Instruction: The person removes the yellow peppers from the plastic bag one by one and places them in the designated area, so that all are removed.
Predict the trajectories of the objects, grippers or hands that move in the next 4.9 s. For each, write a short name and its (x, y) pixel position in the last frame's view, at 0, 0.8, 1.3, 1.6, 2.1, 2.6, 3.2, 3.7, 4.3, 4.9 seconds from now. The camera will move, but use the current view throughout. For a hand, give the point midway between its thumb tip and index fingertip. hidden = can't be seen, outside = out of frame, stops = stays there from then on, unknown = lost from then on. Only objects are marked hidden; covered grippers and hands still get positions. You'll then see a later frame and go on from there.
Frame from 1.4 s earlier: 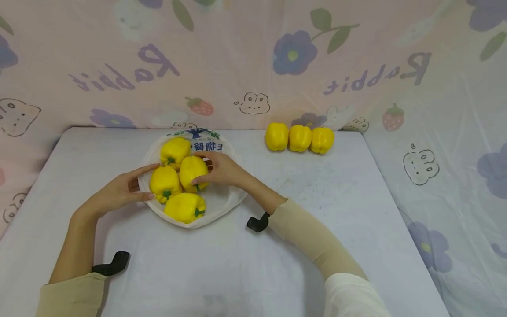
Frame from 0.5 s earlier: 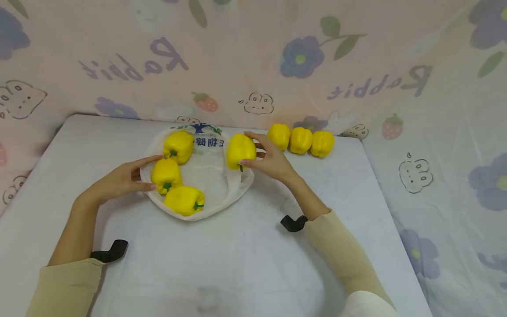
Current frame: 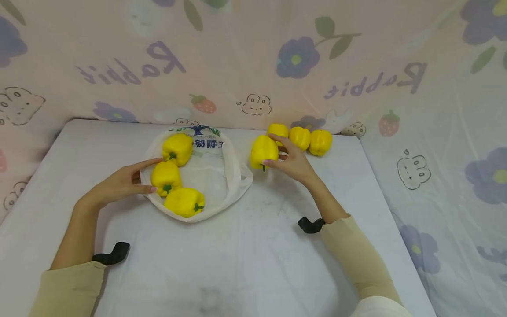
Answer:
yellow bell pepper: (264, 152) (278, 163) (279, 164) stops
right hand: (268, 148) (282, 156) (284, 156) (285, 156) (287, 151) (273, 153) (244, 167) (219, 178) (196, 195) (183, 204)

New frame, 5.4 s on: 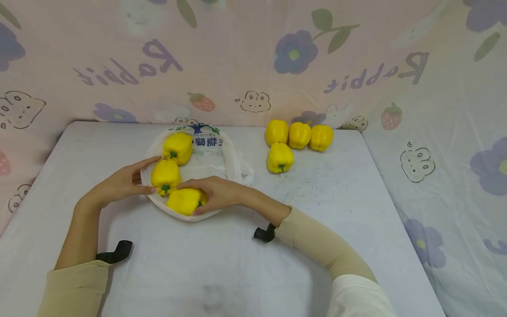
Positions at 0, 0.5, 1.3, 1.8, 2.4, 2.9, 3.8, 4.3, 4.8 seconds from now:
yellow bell pepper: (186, 201) (197, 186) (225, 163) (247, 155) (270, 147) (287, 144) (303, 147) (307, 150) (307, 155)
right hand: (185, 202) (198, 185) (227, 163) (250, 155) (274, 147) (291, 144) (308, 144) (312, 148) (312, 152)

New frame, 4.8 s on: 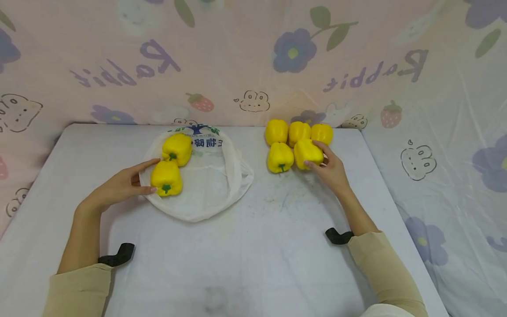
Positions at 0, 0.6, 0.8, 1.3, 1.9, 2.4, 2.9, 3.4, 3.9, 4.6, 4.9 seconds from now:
right hand: (312, 151) (307, 154) (309, 152) (304, 144) (278, 142) (249, 140) (233, 137) (215, 136) (201, 138) (189, 140) (187, 142)

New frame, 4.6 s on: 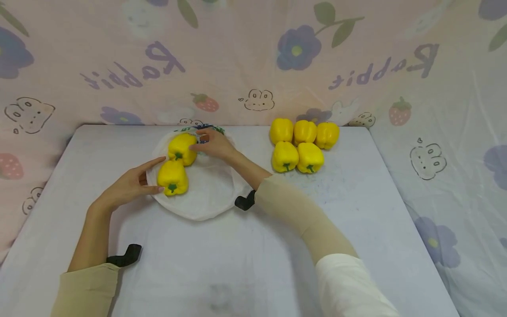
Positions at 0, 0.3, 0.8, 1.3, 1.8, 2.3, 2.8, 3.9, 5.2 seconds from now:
yellow bell pepper: (182, 149) (182, 149) (183, 149) (183, 149) (184, 143) (193, 137) (208, 140) (252, 137) (308, 138)
right hand: (194, 140) (192, 142) (189, 142) (189, 142) (191, 134) (201, 129) (216, 133) (261, 131) (316, 131)

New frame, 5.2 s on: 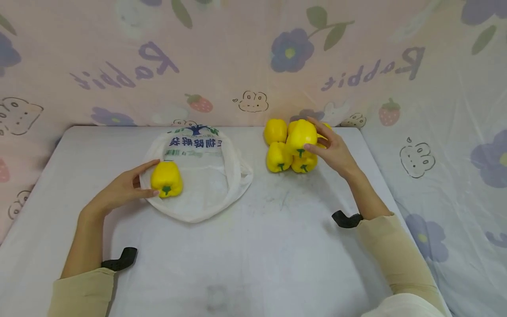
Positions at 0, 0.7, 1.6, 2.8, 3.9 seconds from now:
yellow bell pepper: (302, 138) (323, 142) (331, 153) (325, 157) (326, 157)
right hand: (309, 131) (331, 134) (340, 144) (334, 150) (328, 135)

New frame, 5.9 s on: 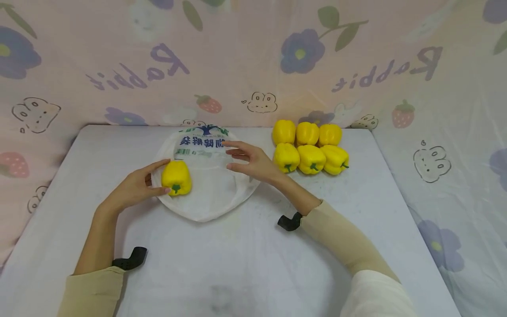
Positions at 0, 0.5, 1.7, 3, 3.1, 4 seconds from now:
yellow bell pepper: (177, 178) (177, 178) (177, 178) (213, 162) (217, 160) (255, 164)
right hand: (226, 155) (207, 162) (179, 169) (216, 154) (220, 153) (261, 158)

